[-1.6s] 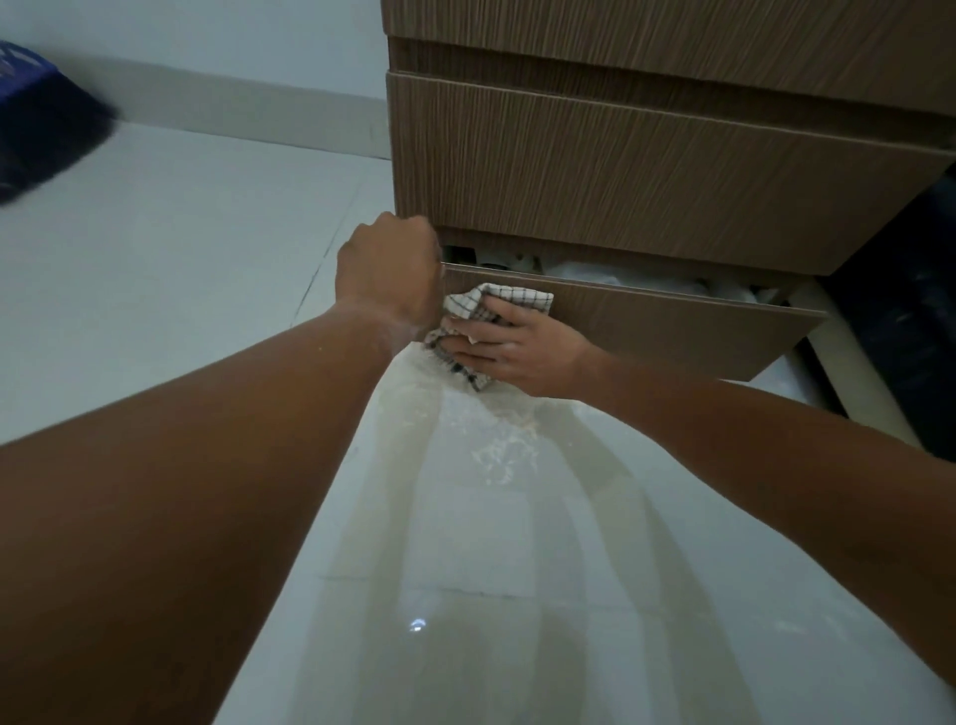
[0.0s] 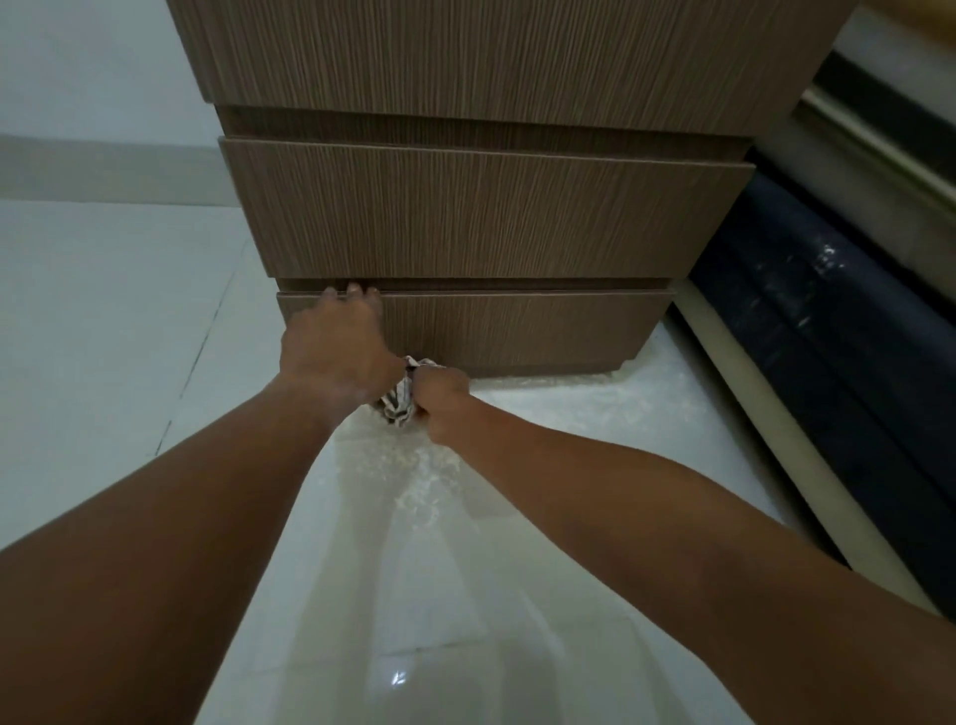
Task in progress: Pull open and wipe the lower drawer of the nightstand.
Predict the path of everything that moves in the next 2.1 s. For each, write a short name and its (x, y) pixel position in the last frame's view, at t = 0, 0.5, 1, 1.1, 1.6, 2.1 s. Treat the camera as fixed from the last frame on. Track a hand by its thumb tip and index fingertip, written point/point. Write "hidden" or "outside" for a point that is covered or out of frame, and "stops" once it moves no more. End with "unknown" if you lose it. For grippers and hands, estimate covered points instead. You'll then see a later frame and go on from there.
white checkered cloth: (400, 393) (575, 357) (565, 361) (593, 353) (612, 298) outside
brown wooden drawer: (478, 332) (516, 335) stops
left hand: (395, 352)/(369, 293) (413, 335)/(417, 276) (438, 361)/(434, 298) (432, 360)/(433, 282) (457, 349)/(471, 306) outside
right hand: (421, 377)/(417, 386) (590, 341)/(588, 342) (585, 345)/(593, 349) (608, 330)/(623, 335) (643, 290)/(643, 269) outside

